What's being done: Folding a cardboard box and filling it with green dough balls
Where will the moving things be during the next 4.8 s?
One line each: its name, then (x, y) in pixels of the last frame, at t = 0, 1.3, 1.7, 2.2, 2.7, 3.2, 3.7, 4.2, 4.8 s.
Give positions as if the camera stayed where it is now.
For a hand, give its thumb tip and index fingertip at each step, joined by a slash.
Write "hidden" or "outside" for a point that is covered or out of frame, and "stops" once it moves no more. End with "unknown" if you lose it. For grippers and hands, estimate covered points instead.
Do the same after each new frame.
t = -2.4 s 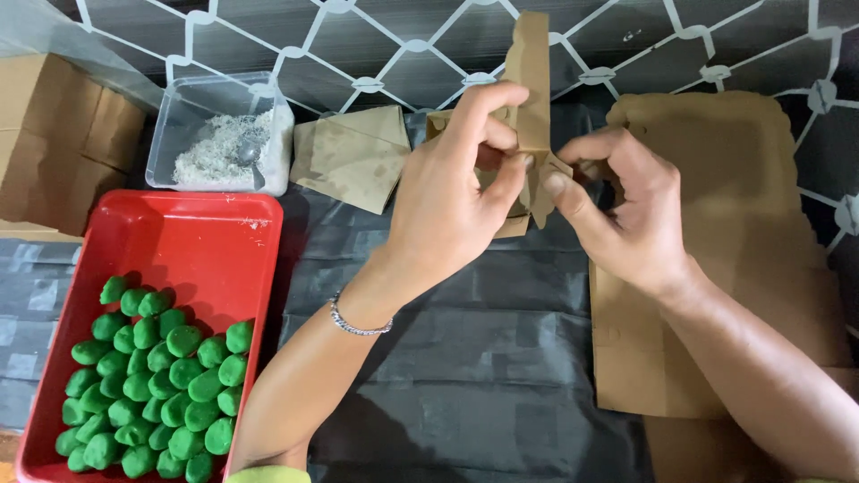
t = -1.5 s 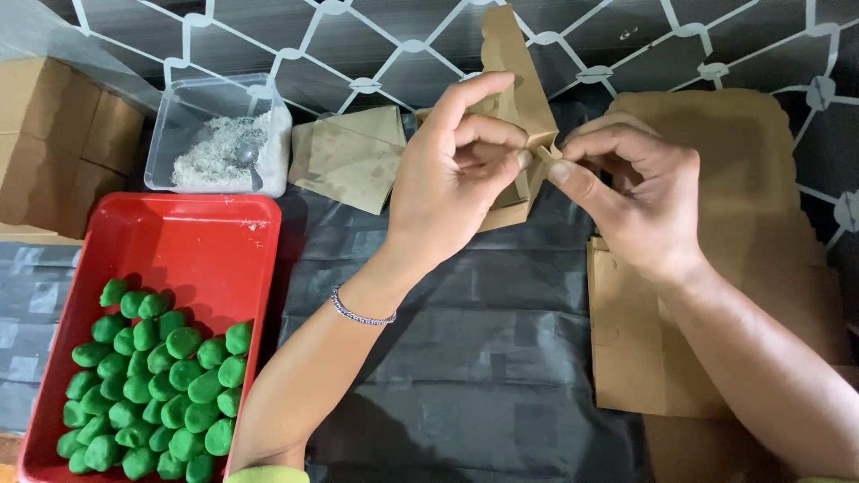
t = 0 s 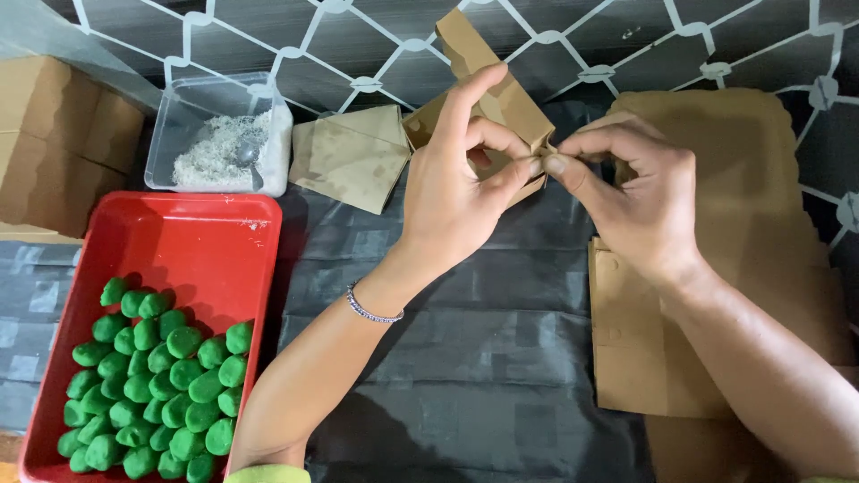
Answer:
brown cardboard clamshell box: (494, 123) (500, 141) (500, 137) (502, 126) (541, 161) (509, 237) stops
brown paper liner sheet: (353, 162) (353, 162) (353, 162) (353, 162) (353, 162) (372, 201) (386, 133) (384, 132) (383, 106)
spare brown paper sheets: (336, 136) (336, 136) (336, 136) (336, 136) (336, 136) (362, 128) (376, 125) (379, 137) (352, 150)
left hand: (538, 162)/(504, 73) (528, 160)/(530, 84) (518, 166)/(515, 105) (548, 175)/(519, 62) (497, 109)/(473, 62) (380, 175)/(378, 157) (363, 142)/(361, 108) (347, 116)/(346, 90) (348, 66)/(316, 5)
right hand: (549, 157)/(560, 156) (530, 177)/(559, 160) (533, 183)/(563, 165) (547, 171)/(573, 160) (636, 155)/(655, 75) (557, 169)/(561, 128) (547, 159)/(564, 115) (545, 162)/(568, 107) (547, 157)/(572, 100)

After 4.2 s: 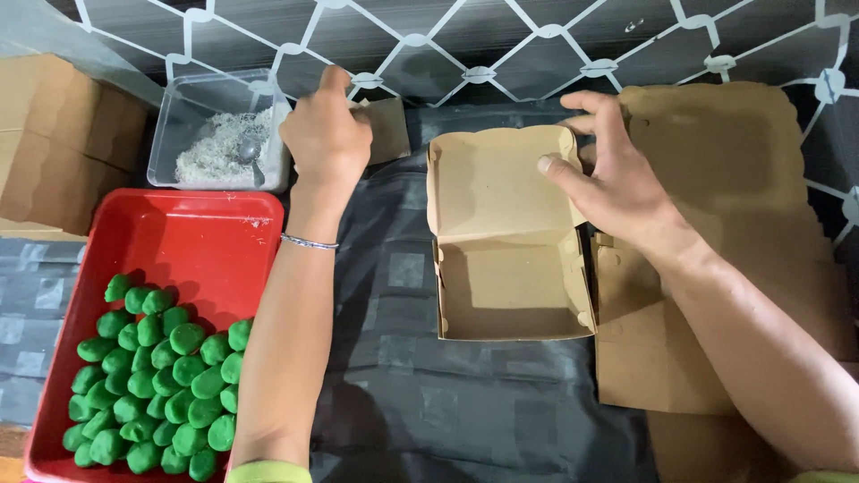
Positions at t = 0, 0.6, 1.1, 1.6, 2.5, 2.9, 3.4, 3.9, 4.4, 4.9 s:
brown cardboard clamshell box: (510, 235) (510, 236) (514, 264) (512, 239) (512, 235) (513, 236) (512, 240) (501, 251) (495, 257) (480, 280)
brown paper liner sheet: (384, 131) (382, 105) (526, 204) (509, 286) (487, 270) (495, 274) (518, 284) (460, 337) stops
spare brown paper sheets: (378, 137) (350, 152) stops
left hand: (347, 115)/(345, 90) (346, 66)/(313, 4) (500, 142)/(486, 66) (447, 238)/(473, 226) (454, 225)/(476, 152) (468, 218)/(487, 154) (476, 392)/(454, 338) (439, 358)/(426, 304) (259, 360)/(248, 334) (178, 305)/(164, 299)
right hand: (546, 162)/(568, 105) (548, 156)/(572, 98) (555, 195)/(552, 149) (549, 264)/(568, 272) (481, 370)/(465, 302) (510, 379)/(503, 318) (532, 350)/(540, 326) (504, 354)/(510, 345) (491, 354)/(502, 360) (501, 368)/(490, 381)

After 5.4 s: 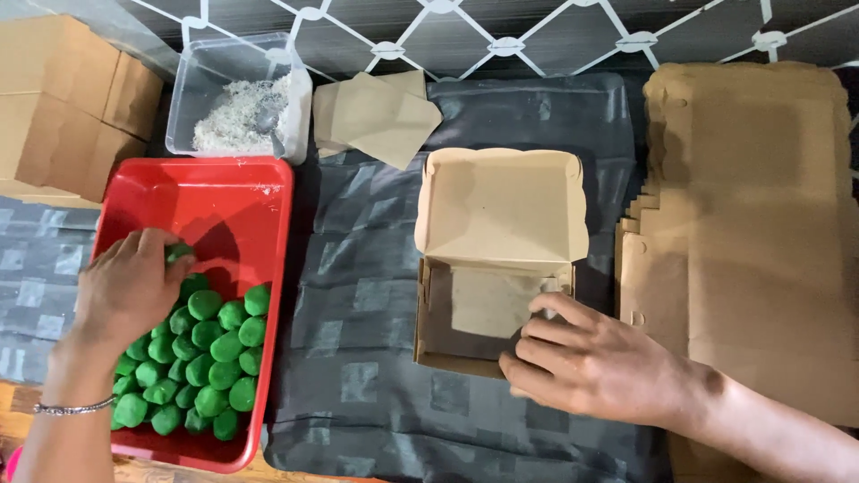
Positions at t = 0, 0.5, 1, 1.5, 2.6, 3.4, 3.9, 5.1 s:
brown cardboard clamshell box: (498, 260) (501, 252) (501, 252) (498, 249) (492, 259) (450, 246) (446, 230) (446, 230)
green dough ball: (179, 254) (433, 288) (486, 308) (457, 283) (402, 256) stops
green dough ball: (155, 268) (155, 268) (155, 268) (155, 268) hidden (156, 245) (374, 275) (451, 244)
green dough ball: (133, 256) (133, 256) (133, 256) (133, 256) (133, 256) (136, 248) (354, 243) (289, 225)
left hand: (188, 260)/(170, 245) (438, 301)/(426, 273) (431, 301)/(426, 256) (440, 321)/(444, 269) (240, 243)/(242, 213) (174, 250)/(158, 231) (390, 297)/(385, 258) (307, 228)/(306, 219)
right hand: (503, 372)/(511, 358) (483, 341)/(471, 285) (490, 324)/(471, 290) (464, 287)/(468, 280) (517, 379)/(520, 366) (496, 326)/(487, 334) (440, 320)/(429, 273) (477, 249)/(450, 245)

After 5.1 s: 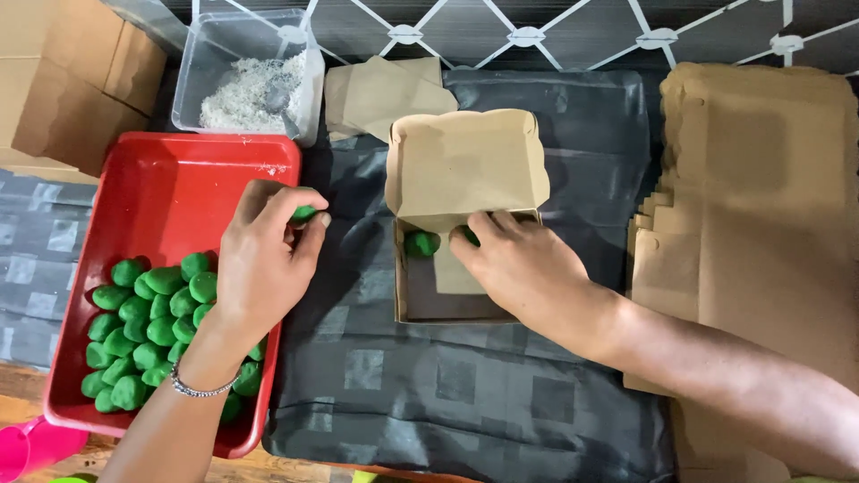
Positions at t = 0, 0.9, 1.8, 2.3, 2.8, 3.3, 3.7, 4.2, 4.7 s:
green dough ball: (466, 237) (447, 246) stops
green dough ball: (303, 212) (301, 192) (422, 225) (477, 240) (479, 240) (482, 250) stops
left hand: (320, 216)/(321, 206) (305, 209)/(316, 189) (422, 321)/(398, 310) (422, 321)/(389, 314) (424, 320)/(395, 314) (164, 261)/(163, 257) (151, 250)/(159, 263) (199, 307)/(217, 276) (217, 287)/(222, 272)
right hand: (492, 243)/(464, 239) (478, 271)/(481, 277) (507, 257)/(497, 261) (506, 254)/(475, 243) (495, 258)/(479, 262) (488, 343)/(473, 334) (484, 339)/(467, 335) stops

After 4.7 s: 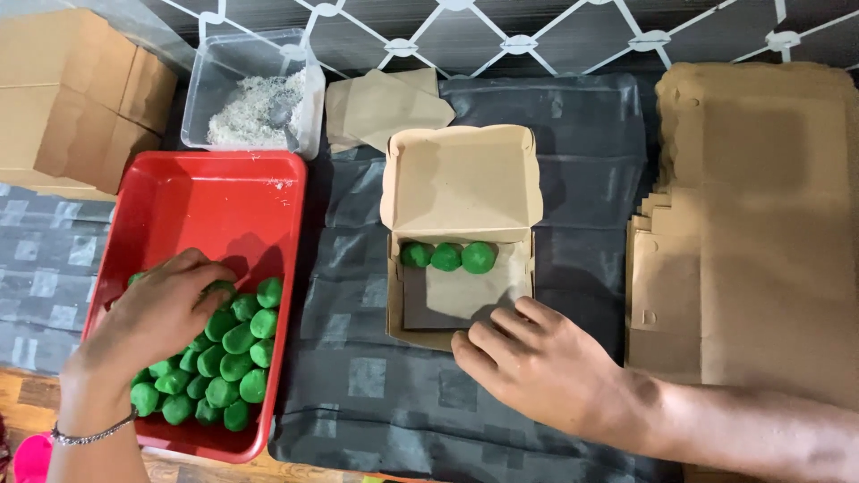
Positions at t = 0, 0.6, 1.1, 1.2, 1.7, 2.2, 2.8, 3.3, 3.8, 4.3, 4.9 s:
brown cardboard clamshell box: (460, 233) (461, 231) (465, 234) (461, 231) (460, 230) (464, 231) (463, 229) (465, 229) (462, 235) (463, 253) (463, 251)
green dough ball: (219, 291) (431, 315) hidden hidden hidden hidden hidden hidden (503, 275) stops
green dough ball: (209, 272) (209, 272) (209, 272) (209, 272) (209, 272) (209, 272) (209, 272) (209, 272) (214, 277) (217, 281) (228, 249)
left hand: (225, 294)/(231, 281) (419, 302)/(432, 279) (471, 337)/(446, 324) (470, 351)/(430, 336) (461, 344)/(428, 339) (465, 348)/(430, 337) (464, 346)/(426, 341) (461, 344)/(424, 338) (358, 286)/(353, 248) (247, 295)/(239, 270) (219, 263)/(239, 231)
right hand: (483, 338)/(469, 337) (444, 327)/(426, 305) (489, 275)/(500, 251) (498, 262)/(512, 265) (525, 246)/(523, 261) (517, 245)/(520, 253) (531, 233)/(519, 250) (509, 255)/(506, 251) (488, 343)/(476, 343) (483, 377)/(460, 351) (461, 399)/(460, 344)

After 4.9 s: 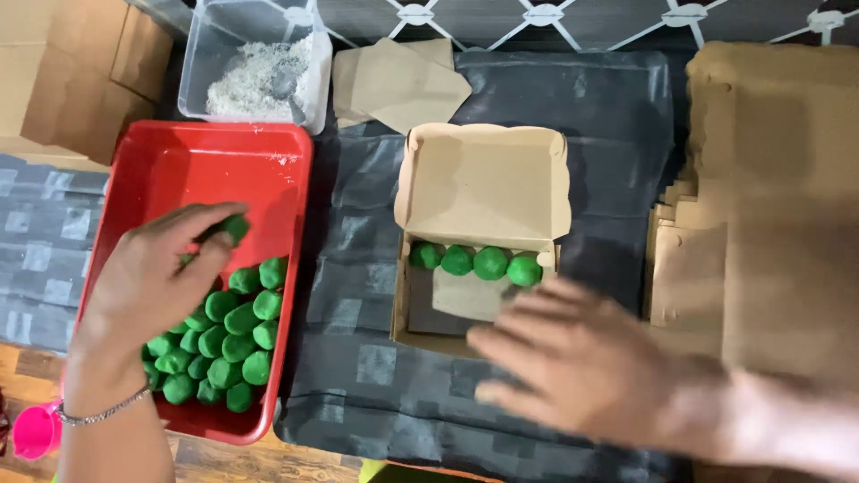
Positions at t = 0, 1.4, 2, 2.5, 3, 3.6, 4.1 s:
green dough ball: (231, 228) (431, 293) (423, 282) stops
green dough ball: (181, 268) (181, 268) (181, 268) (181, 268) (181, 265) (262, 205) (462, 286)
left hand: (222, 243)/(242, 209) (395, 256)/(396, 209) (386, 254)/(400, 214) (381, 257)/(392, 219) (200, 264)/(201, 232) (287, 215)/(256, 177) (453, 261)/(430, 282)
right hand: (475, 391)/(474, 334) (459, 305)/(450, 308) (462, 305)/(463, 306) (450, 330)/(464, 311) (470, 384)/(481, 343) (473, 302)/(452, 284) (460, 300)/(467, 263)

